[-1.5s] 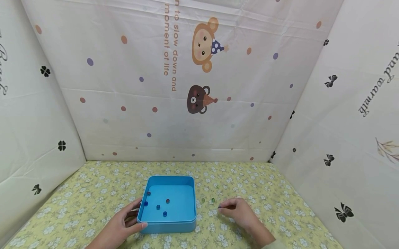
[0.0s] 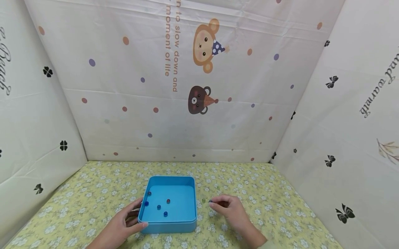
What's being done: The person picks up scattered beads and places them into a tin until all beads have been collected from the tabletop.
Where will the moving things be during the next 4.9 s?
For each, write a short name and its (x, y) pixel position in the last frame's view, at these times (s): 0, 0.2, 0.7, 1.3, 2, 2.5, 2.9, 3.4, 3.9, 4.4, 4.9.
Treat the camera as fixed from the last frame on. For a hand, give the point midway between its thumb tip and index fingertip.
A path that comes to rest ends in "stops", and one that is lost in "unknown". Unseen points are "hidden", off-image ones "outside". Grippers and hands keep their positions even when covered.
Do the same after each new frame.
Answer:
dark blue glass bead: (211, 201) (209, 200) (207, 197) (203, 195) (198, 189) (194, 186) (188, 185) (183, 185) (177, 183) (173, 183) (171, 184)
right hand: (211, 205) (210, 204) (207, 201) (203, 198) (197, 193) (192, 190) (187, 188) (180, 187) (175, 187) (170, 187) (167, 188)

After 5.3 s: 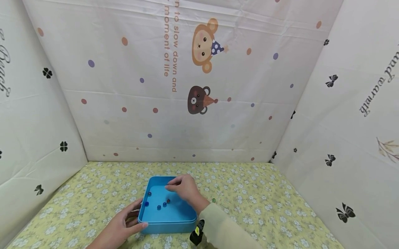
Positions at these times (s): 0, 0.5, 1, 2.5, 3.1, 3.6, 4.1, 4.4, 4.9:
dark blue glass bead: (167, 185) (167, 186) (156, 205) stops
right hand: (166, 189) (166, 192) (165, 193) (198, 187) (214, 189) (218, 191) (219, 194) (219, 195) (219, 198)

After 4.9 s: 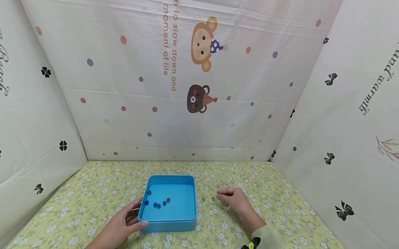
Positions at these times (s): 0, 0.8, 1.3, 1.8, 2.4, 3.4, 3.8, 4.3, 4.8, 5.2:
green glass bead: (213, 199) (213, 199) (213, 199) (213, 198) (213, 198) (213, 199) (208, 200) (199, 198) (190, 195) (182, 190)
right hand: (218, 197) (217, 199) (214, 202) (213, 202) (214, 203) (213, 204) (208, 203) (200, 201) (191, 198) (182, 193)

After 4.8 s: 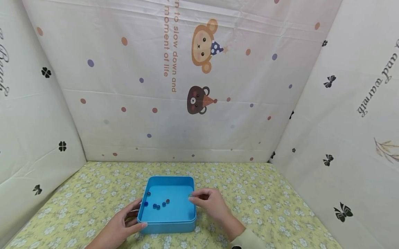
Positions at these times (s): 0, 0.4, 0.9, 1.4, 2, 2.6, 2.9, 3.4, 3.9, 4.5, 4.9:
green glass bead: (190, 196) (182, 191) (176, 189) (171, 188) (168, 191) (167, 200) (154, 191) stops
right hand: (190, 199) (182, 194) (174, 192) (168, 192) (165, 196) (163, 200) (164, 198) (171, 191) (187, 186) (202, 182) (209, 179)

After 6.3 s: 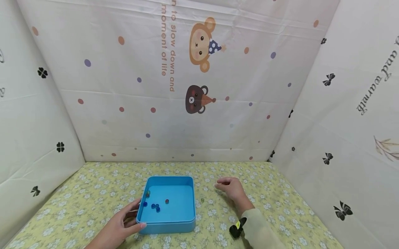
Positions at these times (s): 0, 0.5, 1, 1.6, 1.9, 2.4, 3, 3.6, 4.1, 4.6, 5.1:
pale green glass bead: (216, 187) (217, 186) (216, 186) (217, 186) (216, 186) (216, 186) (213, 190) (205, 191) (196, 189) (184, 188) (176, 187)
right hand: (217, 186) (217, 188) (217, 189) (217, 190) (217, 189) (217, 190) (213, 193) (205, 194) (196, 192) (184, 192) (175, 191)

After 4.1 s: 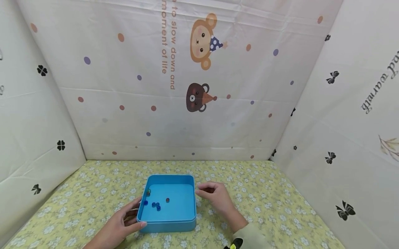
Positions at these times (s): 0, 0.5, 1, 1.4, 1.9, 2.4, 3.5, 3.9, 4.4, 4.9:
pale green glass bead: (196, 189) (185, 188) (176, 187) (171, 188) (167, 189) (165, 191) (149, 198) stops
right hand: (197, 191) (185, 191) (175, 190) (171, 192) (166, 193) (164, 196) (163, 197) (170, 188) (187, 183) (196, 183)

